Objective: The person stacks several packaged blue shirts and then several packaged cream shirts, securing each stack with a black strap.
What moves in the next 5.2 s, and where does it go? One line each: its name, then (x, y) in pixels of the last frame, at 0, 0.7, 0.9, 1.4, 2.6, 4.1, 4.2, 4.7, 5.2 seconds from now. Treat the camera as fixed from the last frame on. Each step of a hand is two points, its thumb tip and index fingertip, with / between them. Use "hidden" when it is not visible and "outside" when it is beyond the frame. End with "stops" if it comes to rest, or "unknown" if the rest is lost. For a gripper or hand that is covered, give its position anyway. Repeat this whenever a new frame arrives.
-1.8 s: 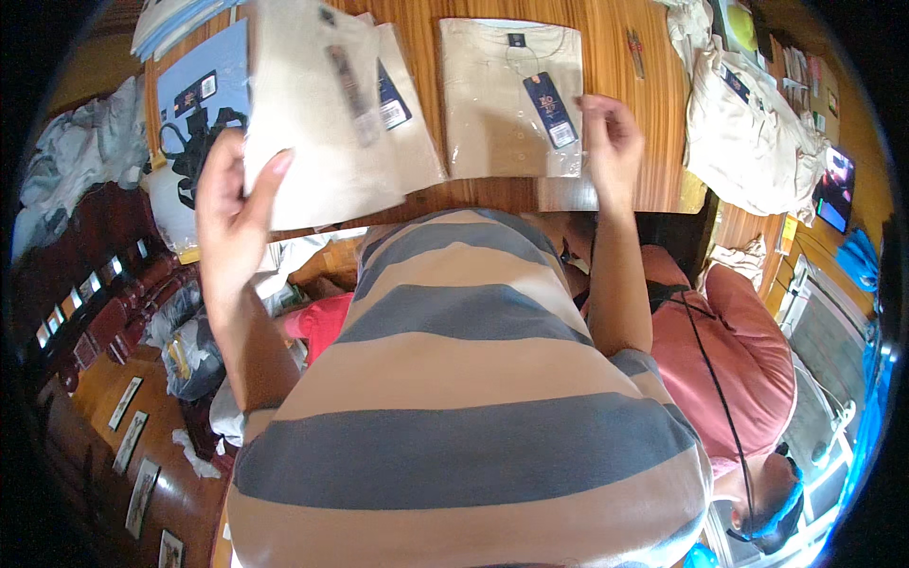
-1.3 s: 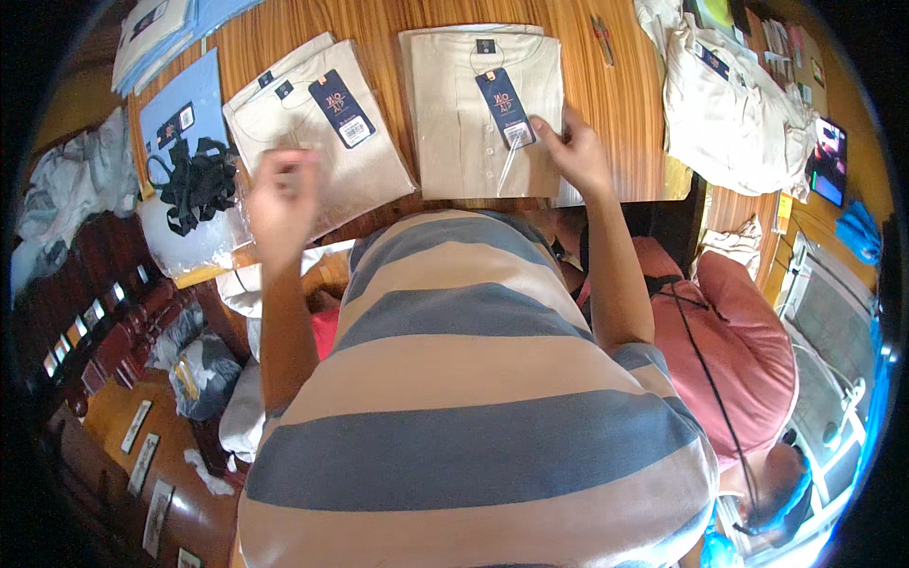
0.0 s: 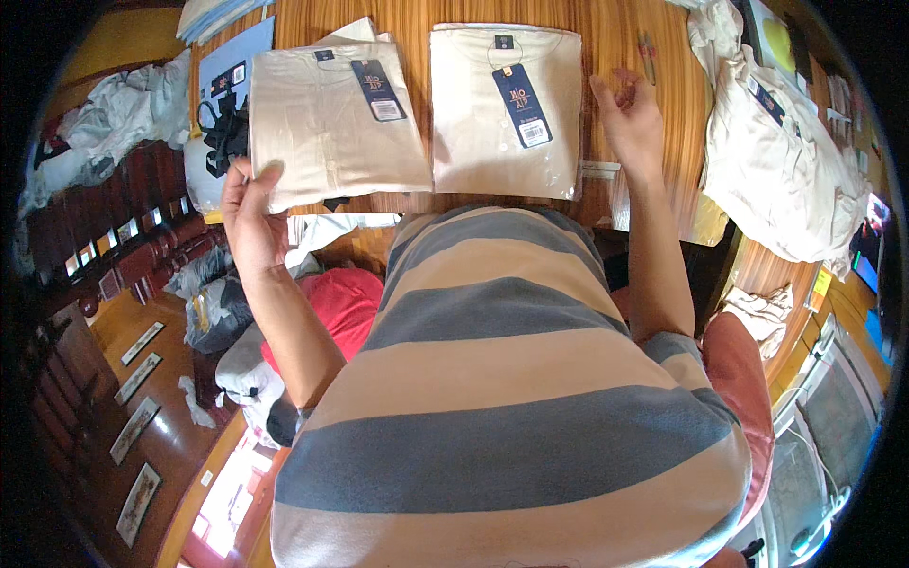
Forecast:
packaged cream shirt: (338, 122) (354, 103) (384, 143) (516, 109) (474, 169) hidden hidden hidden hidden
packaged cream shirt: hidden hidden hidden (343, 106) (438, 34) (576, 121) hidden hidden hidden
packaged cream shirt: hidden hidden hidden hidden (307, 135) (429, 59) (479, 90) (499, 118) (492, 130)
left hand: (271, 170)/(262, 171) (264, 118)/(251, 102) (318, 167)/(300, 142) (305, 111)/(284, 100) unknown
right hand: (593, 80)/(608, 84) (609, 93)/(648, 48) (509, 101)/(512, 7) (555, 108)/(587, 110) (483, 69)/(501, 37) (595, 104)/(588, 110) (605, 103)/(589, 109) (548, 103)/(559, 105) (535, 149)/(571, 114)

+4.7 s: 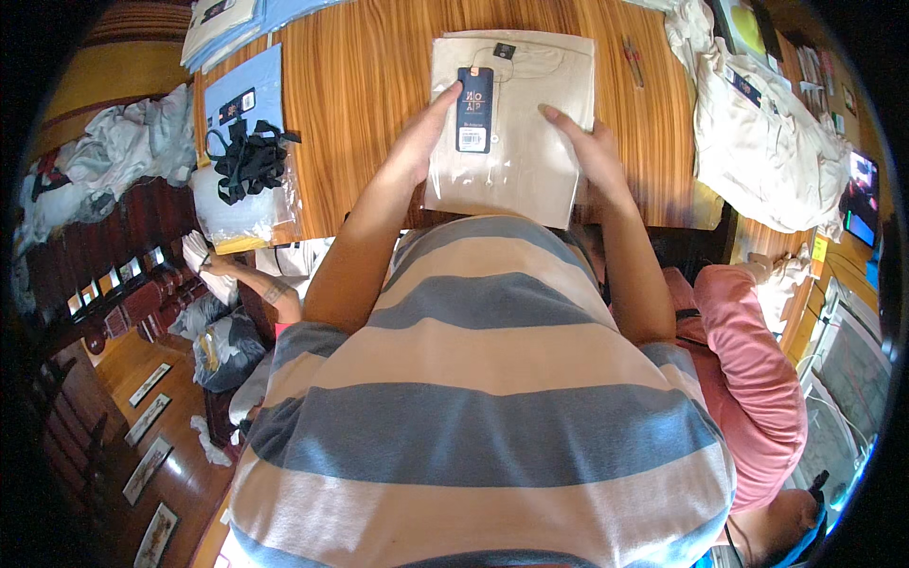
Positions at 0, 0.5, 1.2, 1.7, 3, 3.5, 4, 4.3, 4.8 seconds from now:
packaged cream shirt: (508, 131) (511, 139) (515, 146) (485, 130) (485, 130) (485, 130) (494, 126) (495, 177) (496, 209)
black strap: hidden hidden hidden hidden (474, 126) (429, 92) (496, 127) (476, 212) (528, 269)
left hand: (458, 88)/(475, 101) (454, 134)/(427, 103) (483, 163)/(465, 121) (375, 104)/(376, 120) (356, 177)/(356, 162) (305, 96)/(314, 81) (465, 114)/(449, 111) (437, 180)/(435, 145) (429, 208)/(429, 155)
right hand: (550, 113)/(557, 115) (547, 154)/(572, 121) (567, 151)/(575, 133) (576, 98)/(568, 106) (677, 148)/(678, 141) (595, 151)/(589, 165) (519, 133)/(554, 120) (524, 211)/(549, 156) (577, 322)/(603, 302)

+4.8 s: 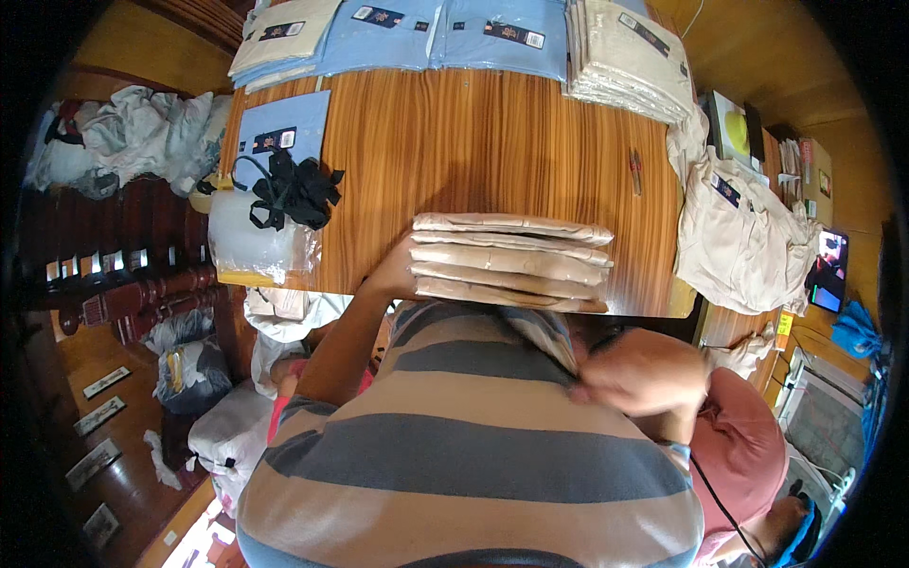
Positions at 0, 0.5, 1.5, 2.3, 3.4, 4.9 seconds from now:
packaged cream shirt: (507, 294) (505, 321) (498, 338) (493, 336) (499, 206) (498, 220)
black strap: (537, 348) (441, 190) (494, 222) (533, 240) hidden (508, 229)
left hand: (451, 287)/(452, 237) (457, 301)/(463, 254) (454, 264)/(458, 220) (515, 209)/(525, 204) (478, 174)/(466, 180) (516, 204)/(523, 207)
right hand: (580, 391)/(599, 376) (511, 155)/(500, 151) (561, 339)/(566, 285) (558, 307)/(559, 276) (539, 184)/(557, 209) (551, 204)/(559, 209)

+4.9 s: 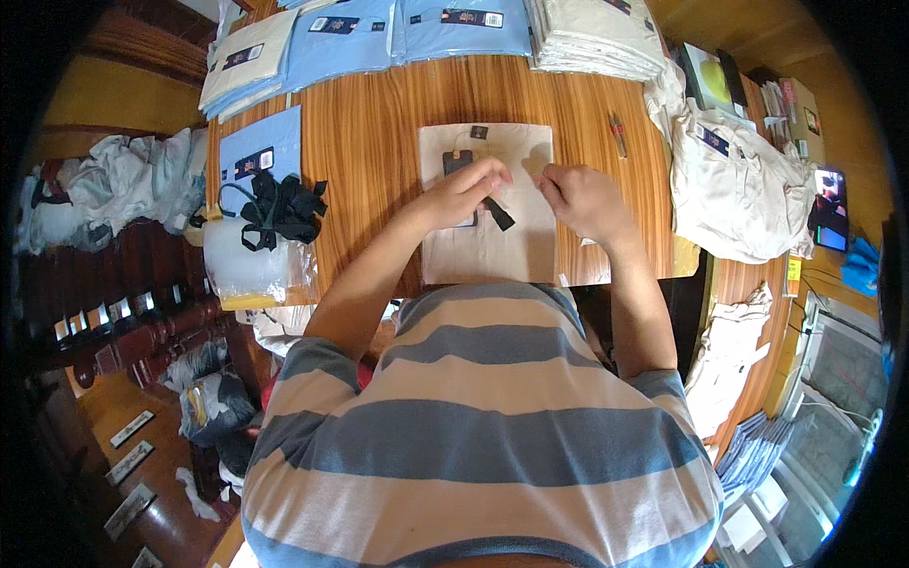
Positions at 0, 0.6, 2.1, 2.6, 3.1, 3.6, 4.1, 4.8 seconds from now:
packaged cream shirt: (489, 206) (489, 206) (505, 173) (497, 207) (513, 191) (514, 172) (514, 181) (513, 187)
black strap: (497, 212) (507, 198) (552, 211) (518, 199) (518, 198) (514, 167) (510, 190) (518, 193)
left hand: (501, 185)/(509, 187) (515, 193)/(509, 197) (564, 204)/(543, 200) (527, 207)/(517, 198) (472, 185)/(462, 193) (457, 131)/(463, 179) (457, 161)/(455, 191) (516, 169)/(524, 153)
right hand: (537, 180)/(546, 184) (501, 215)/(521, 199) (524, 254)/(560, 220) (522, 217)/(537, 217) (583, 209)/(592, 211) (597, 125)/(585, 151) (547, 175)/(552, 175) (529, 181)/(527, 179)

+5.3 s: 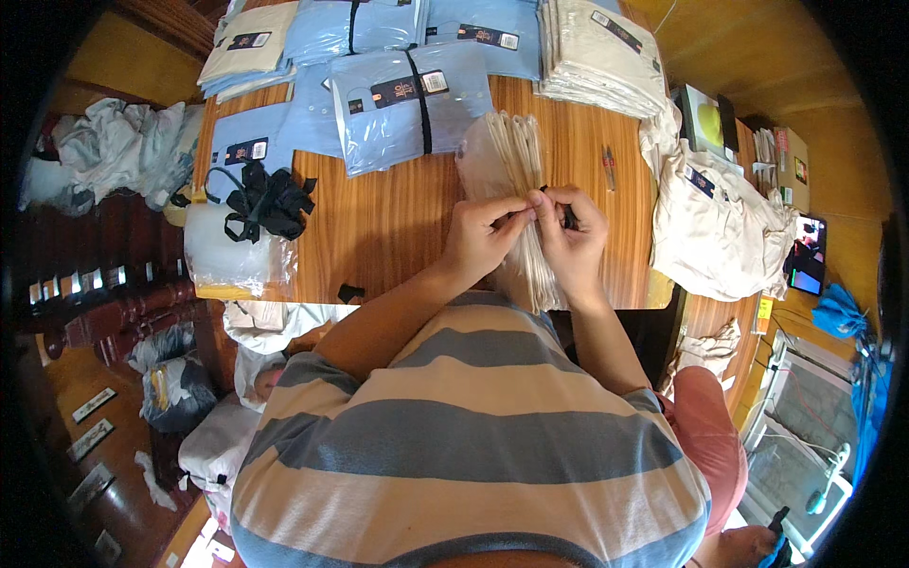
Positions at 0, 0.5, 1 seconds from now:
left hand: (529, 214)/(530, 203) (539, 212)/(543, 203) (545, 234)/(527, 223)
right hand: (533, 203)/(541, 198) (557, 235)/(570, 236) (556, 218)/(573, 216)

